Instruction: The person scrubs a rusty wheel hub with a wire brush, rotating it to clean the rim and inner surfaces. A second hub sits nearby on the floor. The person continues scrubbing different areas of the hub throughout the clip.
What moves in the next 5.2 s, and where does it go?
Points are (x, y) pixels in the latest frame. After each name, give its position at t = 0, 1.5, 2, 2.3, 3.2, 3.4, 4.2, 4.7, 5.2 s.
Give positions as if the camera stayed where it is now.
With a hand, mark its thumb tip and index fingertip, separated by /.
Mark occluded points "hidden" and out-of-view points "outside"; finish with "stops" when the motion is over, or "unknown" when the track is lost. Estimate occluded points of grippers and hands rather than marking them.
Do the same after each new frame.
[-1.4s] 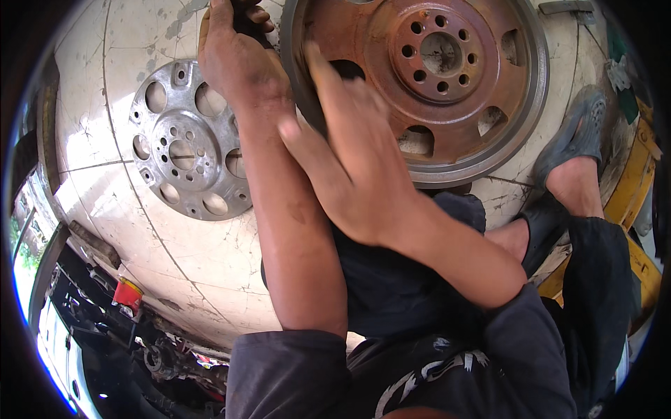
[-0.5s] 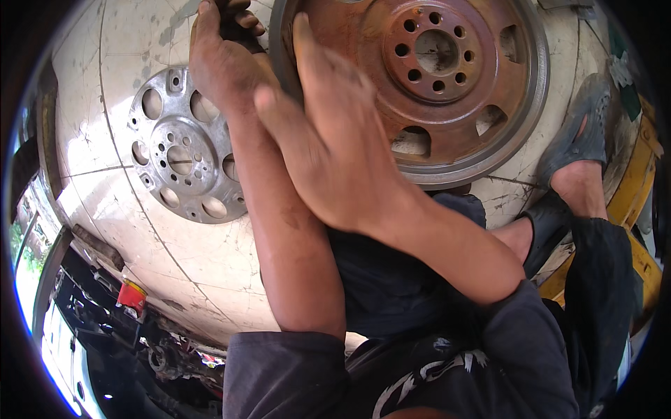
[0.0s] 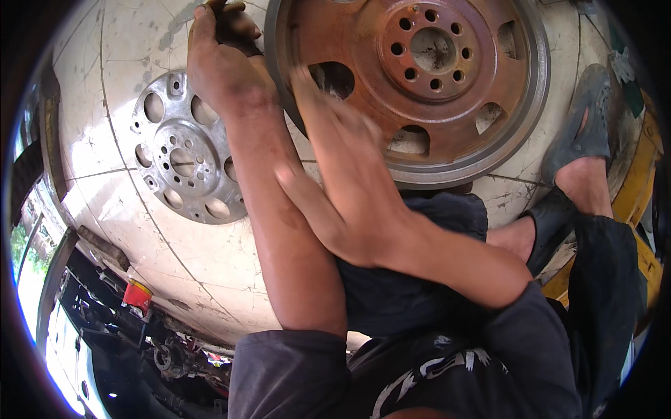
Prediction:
small folded piece of sandpaper: hidden hidden hidden hidden hidden (341, 149) (372, 159) (350, 150) (388, 171)
left hand: (200, 9)/outside (201, 1)/outside outside (201, 12)/outside (203, 10)/outside (186, 18)/(210, 2) outside (203, 10)/outside (198, 12)/outside
right hand: (280, 167)/(313, 71) (281, 192)/(316, 72) (261, 178)/(305, 67) (287, 203)/(315, 84) (284, 200)/(310, 89) (344, 231)/(352, 133) (386, 173)/(377, 141) (380, 165)/(360, 142) (408, 173)/(390, 156)

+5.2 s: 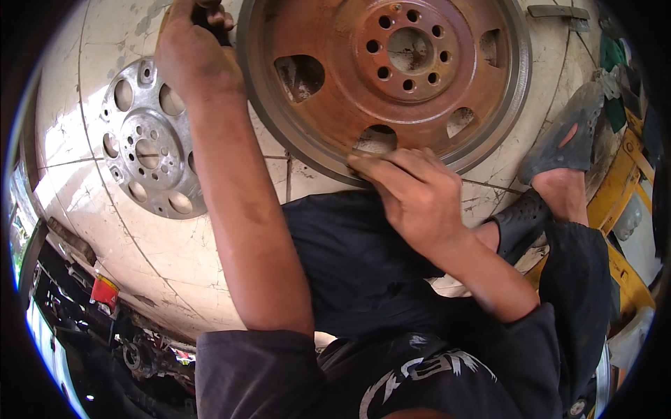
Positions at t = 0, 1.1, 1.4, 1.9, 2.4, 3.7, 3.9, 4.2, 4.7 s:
rusty flywheel-like hub: (409, 50) (409, 50) (409, 50) (409, 50) (409, 50) (406, 48) (402, 47) (408, 34) (412, 24)
small folded piece of sandpaper: (355, 170) (350, 162) (353, 165) (323, 141) (273, 59) (502, 107) (486, 98) (519, 49) (459, 42)
left hand: outside outside outside outside outside outside outside (244, 34)/(231, 40) (185, 51)/(194, 45)
right hand: (375, 173)/(358, 155) (370, 164)/(358, 150) (371, 167)/(354, 153) (334, 141)/(323, 124) (288, 62)/(286, 55) (490, 114)/(504, 112) (481, 109)/(495, 111) (511, 44)/(521, 44) (512, 4)/outside

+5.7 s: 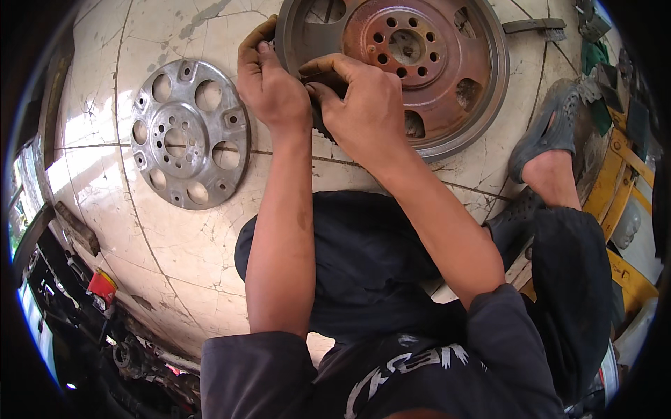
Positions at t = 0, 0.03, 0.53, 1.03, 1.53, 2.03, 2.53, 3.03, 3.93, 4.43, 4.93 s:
small folded piece of sandpaper: (306, 80) (309, 84) (337, 117) (318, 98) (312, 90) (360, 130) (324, 101) (338, 124) (373, 142) (390, 147) (381, 147)
left hand: (262, 45)/(276, 25) (262, 45)/(276, 25) (256, 45)/(269, 24) (250, 47)/(265, 25) (253, 45)/(268, 24) (254, 44)/(266, 25) (251, 47)/(263, 27) (241, 53)/(255, 33) (243, 50)/(259, 30) (249, 50)/(261, 30) (243, 51)/(253, 31)
right hand: (325, 99)/(320, 81) (325, 101)/(320, 83) (337, 116)/(330, 100) (320, 102)/(316, 87) (321, 106)/(317, 92) (360, 128)/(356, 109) (335, 115)/(340, 97) (346, 129)/(347, 111) (373, 140)/(366, 123) (398, 142)/(386, 131) (392, 142)/(379, 127)

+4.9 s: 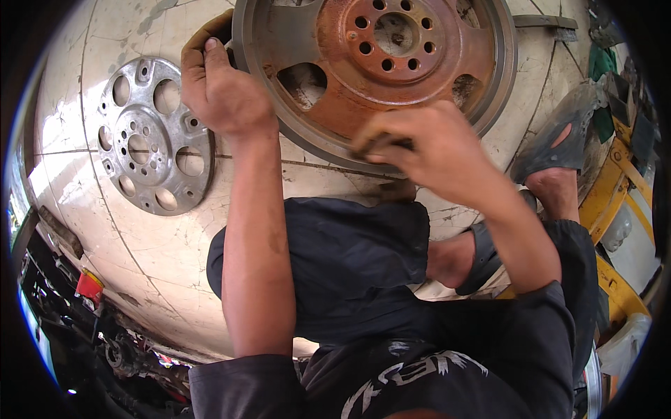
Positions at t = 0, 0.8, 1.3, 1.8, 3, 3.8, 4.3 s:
small folded piece of sandpaper: (361, 154) (340, 144) (342, 140) (317, 134) (294, 119) (386, 149) (399, 150)
left hand: (204, 44)/(216, 19) (208, 44)/(222, 19) (205, 48)/(218, 25) (200, 52)/(212, 27) (198, 57)/(214, 30) (222, 32)/(234, 15) (224, 27)/(230, 18)
right hand: (373, 148)/(359, 130) (351, 141)/(341, 125) (349, 146)/(340, 128) (323, 128)/(321, 113) (301, 118)/(300, 101) (394, 148)/(382, 137) (409, 151)/(400, 141)

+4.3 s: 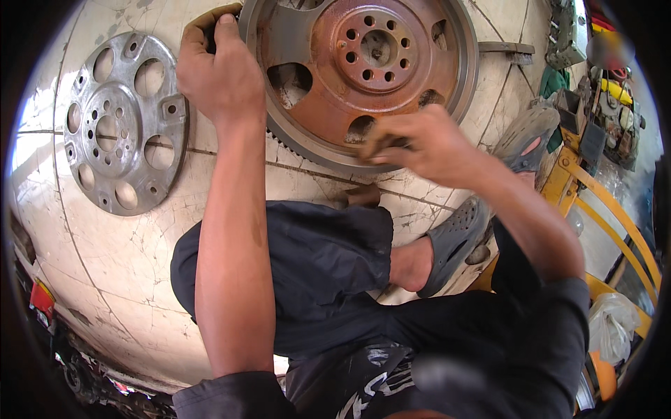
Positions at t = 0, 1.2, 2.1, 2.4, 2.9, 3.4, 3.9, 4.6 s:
rusty flywheel-like hub: (377, 49) (382, 47) (392, 45) (388, 55) stops
small folded piece of sandpaper: (366, 155) (282, 95) (318, 139) (351, 108) (469, 291) outside outside (443, 170)
left hand: (220, 19)/(226, 13) (203, 21)/(209, 9) (193, 19)/(210, 7) (210, 19)/(222, 11) (269, 67)/(275, 32) outside outside (435, 171)/(425, 149)
right hand: (375, 156)/(367, 146) (301, 95)/(304, 84) (335, 141)/(328, 118) (361, 113)/(353, 88) (468, 309)/(490, 251) outside outside/(528, 415) (459, 190)/(462, 170)

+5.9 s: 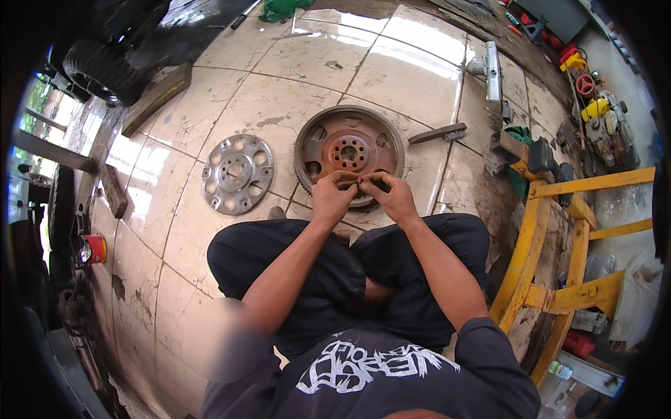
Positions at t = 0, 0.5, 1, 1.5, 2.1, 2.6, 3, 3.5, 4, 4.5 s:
rusty flywheel-like hub: (349, 154) (349, 154) (349, 154) (362, 159) stops
small folded piece of sandpaper: (356, 181) (352, 189) (376, 189) (319, 143) (316, 141) (314, 144) (316, 164) (350, 147) (323, 160) (324, 155)
left hand: (357, 185)/(354, 176) (349, 186)/(351, 180) (315, 172)/(315, 172) (304, 133)/(304, 133) (305, 131)/(303, 132) (303, 132)/(303, 132) (304, 133)/(304, 131) (300, 140)/(299, 136) (304, 146)/(303, 140) (306, 145)/(305, 140)
right hand: (366, 186)/(365, 180) (358, 199)/(359, 186) (368, 188)/(369, 180) (327, 150)/(319, 145) (326, 148)/(317, 145) (324, 151)/(313, 148) (329, 165)/(322, 163) (352, 151)/(351, 145) (332, 158)/(322, 155) (334, 153)/(324, 152)

